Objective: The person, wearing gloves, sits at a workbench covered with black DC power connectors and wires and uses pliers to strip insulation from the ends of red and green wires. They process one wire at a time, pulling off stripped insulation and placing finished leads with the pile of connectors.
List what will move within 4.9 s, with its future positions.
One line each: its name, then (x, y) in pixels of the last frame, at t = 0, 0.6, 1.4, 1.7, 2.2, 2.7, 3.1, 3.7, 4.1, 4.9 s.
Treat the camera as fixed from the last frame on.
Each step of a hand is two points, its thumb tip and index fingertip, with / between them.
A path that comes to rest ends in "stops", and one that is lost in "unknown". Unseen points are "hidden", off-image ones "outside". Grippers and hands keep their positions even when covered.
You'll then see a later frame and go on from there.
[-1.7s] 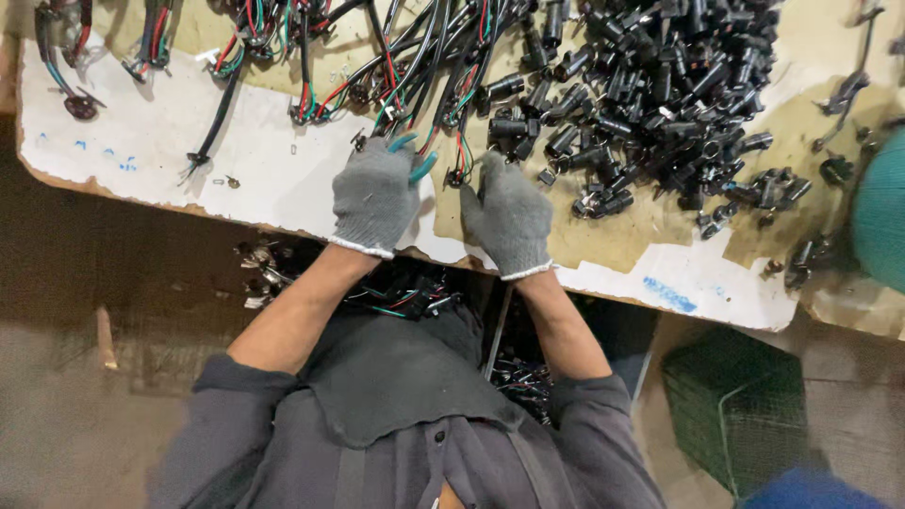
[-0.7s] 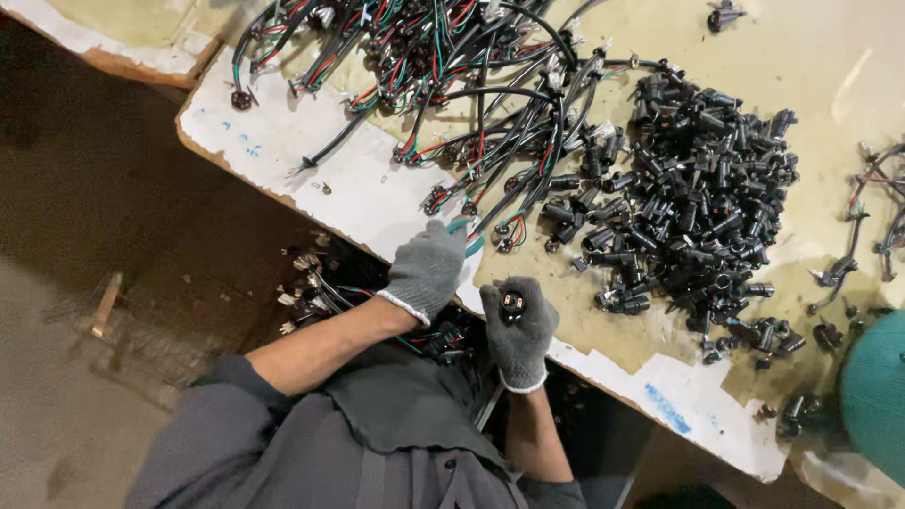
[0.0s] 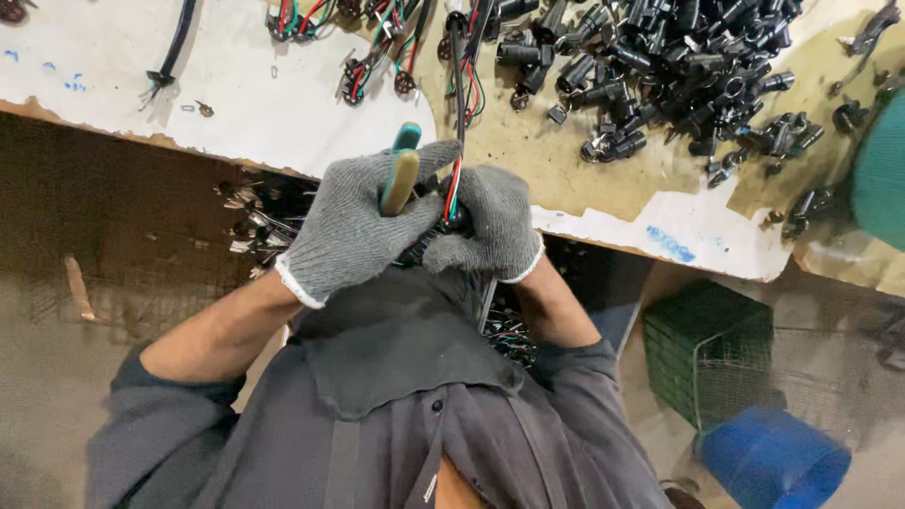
teal-handled pliers: (402, 167) (391, 329) (474, 107) (394, 114) (371, 142) (370, 144) (354, 177) (190, 202) (472, 212) (423, 155)
black cable with red and green wires: (458, 113) (396, 139) hidden hidden hidden hidden hidden hidden hidden hidden
black cylindrical connector: (519, 55) (519, 55) (519, 55) (510, 62) (604, 66) (462, 173) (470, 220) (429, 238) hidden hidden
black cable with red and green wires: hidden hidden hidden hidden (440, 58) (430, 43) (444, 118) (463, 157) (321, 140) hidden
left hand: (438, 204)/(447, 148) (446, 368)/(460, 334) (491, 125)/(448, 111) (412, 139)/(402, 117) (391, 163)/(384, 128) (389, 164)/(385, 140) (413, 200)/(411, 142) (358, 227)/(381, 231) (500, 249)/(497, 225) (436, 177)/(434, 153)
right hand: (425, 264)/(444, 191) (403, 274)/(413, 245) (409, 277)/(414, 259) (500, 76)/(511, 40) (629, 65)/(603, 46) (425, 166)/(452, 150) (426, 238)/(461, 199) (405, 254)/(431, 231) (401, 301)/(389, 250) (571, 93)/(585, 85)

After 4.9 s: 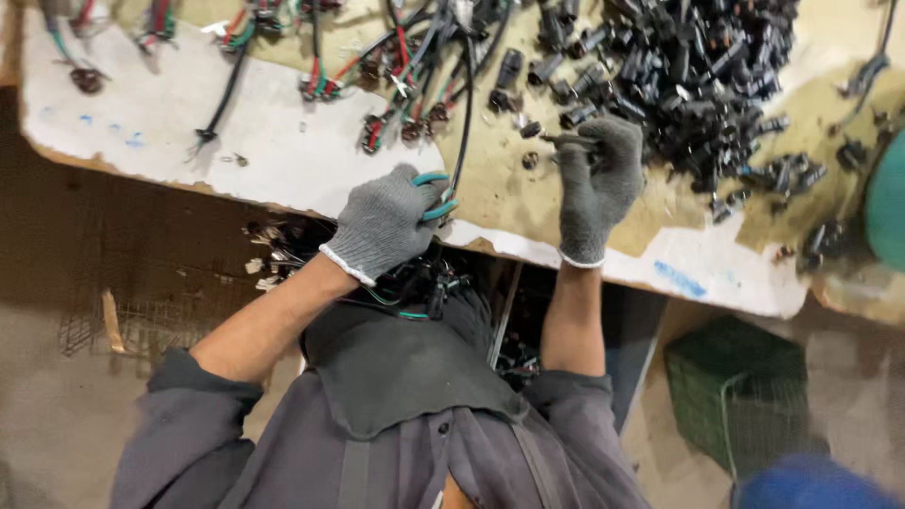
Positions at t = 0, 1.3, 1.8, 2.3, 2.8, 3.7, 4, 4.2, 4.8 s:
teal-handled pliers: (434, 197) (384, 168) (417, 136) (399, 156) (420, 214) (364, 101) (413, 166) (398, 190) (362, 160)
black cylindrical connector: (577, 143) hidden (483, 232) (488, 245) (466, 262) hidden hidden hidden hidden
black cable with red and green wires: (467, 120) hidden hidden hidden (454, 186) (355, 276) hidden hidden hidden
black cylindrical connector: (506, 73) (506, 73) (506, 73) (506, 73) (506, 73) (506, 73) (511, 62) (507, 66) (505, 207)
left hand: (447, 216)/(444, 194) (393, 191)/(385, 176) (423, 159)/(421, 143) (410, 186)/(394, 182) (444, 247)/(455, 217) (388, 133)/(384, 124) (432, 182)/(410, 160) (420, 201)/(407, 182) (384, 183)/(377, 161)
right hand: (569, 140)/(581, 132) (608, 191)/(647, 175) (464, 227)/(484, 217) (464, 235)/(486, 225) (427, 287)/(451, 235) (412, 325)/(414, 281) (492, 55)/(528, 35) (492, 60)/(517, 47) (473, 188)/(496, 189)

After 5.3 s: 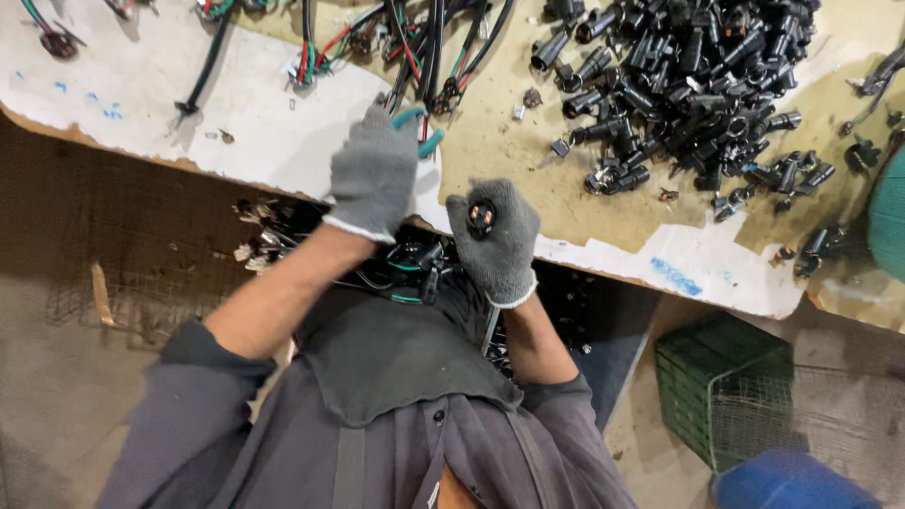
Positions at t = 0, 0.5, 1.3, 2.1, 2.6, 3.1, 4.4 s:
teal-handled pliers: (417, 131) (399, 205) (386, 204) (363, 251) (410, 172) (201, 110) (345, 139)
black cylindrical connector: (481, 216) (454, 247) (443, 250) hidden hidden hidden hidden
black cable with red and green wires: (428, 64) (508, 155) (475, 165) (459, 154) (391, 120) (366, 166) hidden
black cable with red and green wires: hidden (472, 117) (428, 149) (428, 149) (426, 121) (364, 92) hidden
left hand: (406, 138)/(400, 117) (435, 240)/(453, 195) (416, 245)/(407, 231) (437, 296)/(426, 271) (430, 202)/(389, 188) (351, 154)/(345, 152) (393, 179)/(401, 149)
right hand: (449, 201)/(472, 201) (421, 284)/(434, 206) (415, 300)/(438, 238) (404, 265)/(402, 238) (417, 238)/(428, 239) (390, 246)/(386, 233) (449, 211)/(482, 199)

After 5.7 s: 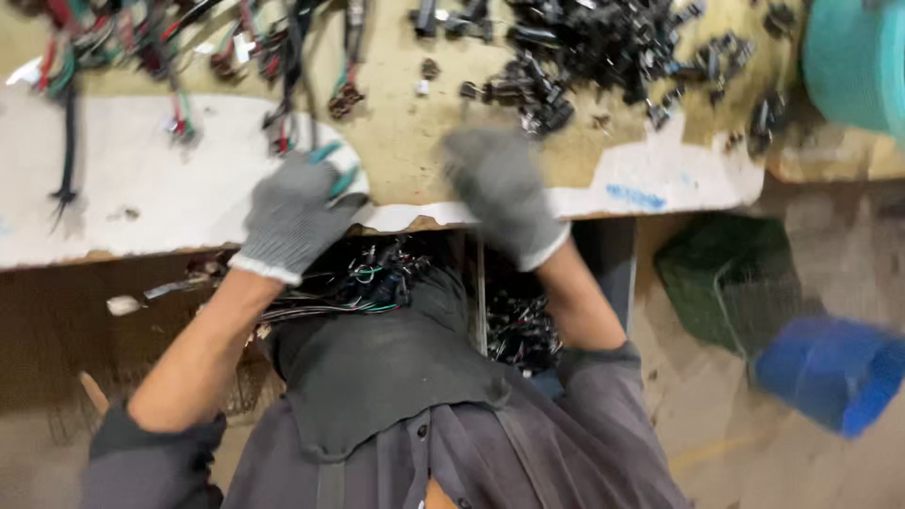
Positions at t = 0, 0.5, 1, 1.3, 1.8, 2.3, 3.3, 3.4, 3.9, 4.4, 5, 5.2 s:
teal-handled pliers: (334, 168) (276, 157) (318, 132) (316, 104) (301, 116) (327, 232) (279, 284) (370, 362) (306, 86) (299, 135) (299, 210) (324, 214)
black cylindrical connector: (502, 92) (496, 91) (432, 214) (395, 238) (410, 230) (401, 249) hidden hidden hidden hidden hidden hidden
black cable with red and green wires: hidden (301, 92) (322, 71) (305, 41) (309, 39) (353, 168) (361, 161) (352, 172) (312, 289) hidden hidden hidden
black cylindrical connector: hidden hidden hidden hidden hidden (420, 25) (420, 25) (420, 25) (420, 25) outside (406, 230) (393, 244)
black cable with red and green wires: hidden hidden hidden hidden hidden hidden hidden hidden hidden (326, 80) (351, 142) (360, 156)
left hand: (369, 194)/(341, 182) (293, 167)/(282, 169) (338, 148)/(321, 141) (330, 133)/(327, 116) (313, 127)/(309, 112) (369, 259)/(371, 226) (334, 297)/(323, 278) (406, 348)/(406, 314) (325, 103)/(299, 99) (328, 159)/(305, 142) (355, 243)/(351, 198) (367, 233)/(366, 192)
right hand: (456, 173)/(446, 145) (491, 102)/(509, 67) (418, 210)/(414, 207) (370, 247)/(381, 219) (382, 233)/(398, 209) (388, 298)/(388, 221) (376, 292)/(376, 261) (369, 289)/(361, 269) (379, 281)/(369, 250) (424, 16)/outside (381, 280)/(382, 213) (374, 289)/(370, 220)

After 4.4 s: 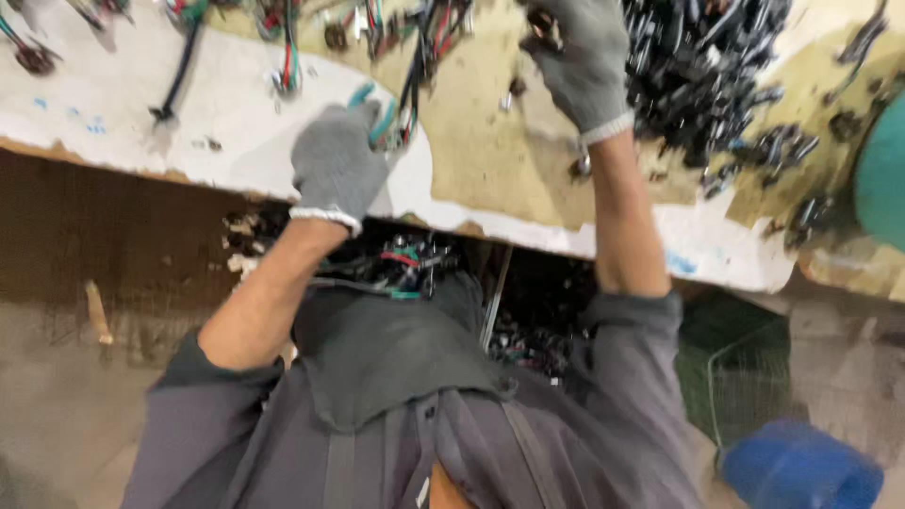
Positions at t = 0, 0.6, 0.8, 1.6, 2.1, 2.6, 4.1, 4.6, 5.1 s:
teal-handled pliers: (372, 115) (369, 185) (390, 194) (280, 197) (323, 119) (328, 142) (365, 323) (307, 249) (372, 87)
black cylindrical connector: (543, 25) (459, 230) (444, 240) hidden hidden hidden hidden hidden hidden
black cable with red and green wires: (414, 71) (440, 136) (441, 151) (390, 147) (343, 268) (343, 268) hidden hidden hidden
black cylindrical connector: hidden hidden hidden hidden hidden (548, 6) hidden (445, 258) hidden
black cable with red and green wires: hidden hidden hidden hidden (386, 61) (390, 89) (466, 157) (425, 157) (335, 272)
left hand: (391, 144)/(375, 122) (411, 229)/(419, 186) (424, 223)/(435, 185) (384, 231)/(376, 221) (349, 126)/(339, 114) (352, 150)/(339, 150) (437, 352)/(452, 335) (416, 290)/(414, 270) (398, 131)/(378, 126)
right hand: (521, 37)/(535, 1) (419, 271)/(436, 208) (410, 277)/(423, 211) (409, 249)/(413, 237) (442, 241)/(442, 186) outside (400, 284)/(401, 261) (422, 266)/(437, 248) (399, 322)/(407, 273)

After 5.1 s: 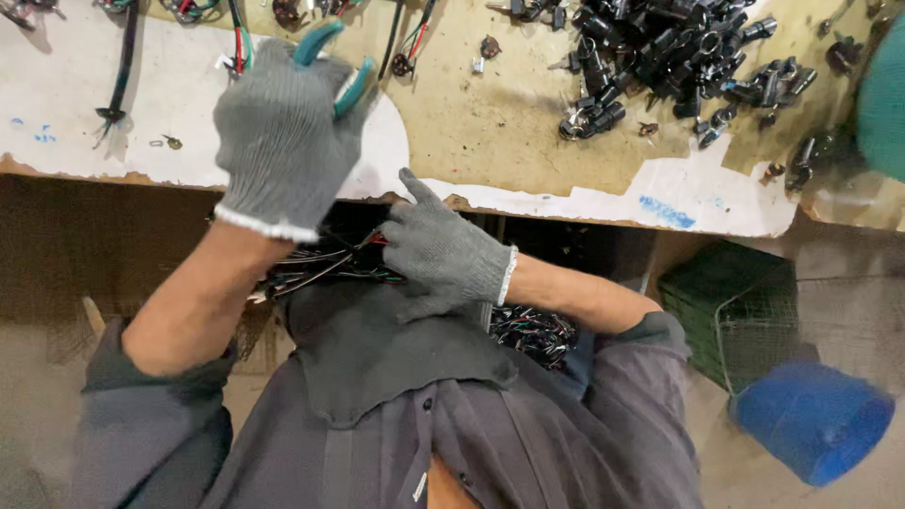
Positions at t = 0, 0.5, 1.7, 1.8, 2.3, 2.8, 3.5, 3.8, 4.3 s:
teal-handled pliers: (335, 66) (336, 110) (395, 201) (393, 204) (344, 230) (464, 453) (315, 114) (321, 135) (348, 134)
black cable with red and green wires: (392, 35) (385, 41) (473, 164) (474, 163) (479, 145) (406, 163) (383, 276) stops
black cylindrical connector: hidden hidden hidden hidden hidden hidden hidden (618, 76) (478, 177)
black cable with red and green wires: hidden hidden hidden hidden hidden hidden (358, 48) (359, 41) (379, 46)
left hand: (368, 111)/(347, 108) (358, 123)/(353, 120) (421, 219)/(427, 182) (417, 221)/(426, 182) (419, 241)/(422, 242) (464, 359)/(467, 336) (347, 133)/(332, 132) (343, 148)/(335, 137) (363, 146)/(358, 116)

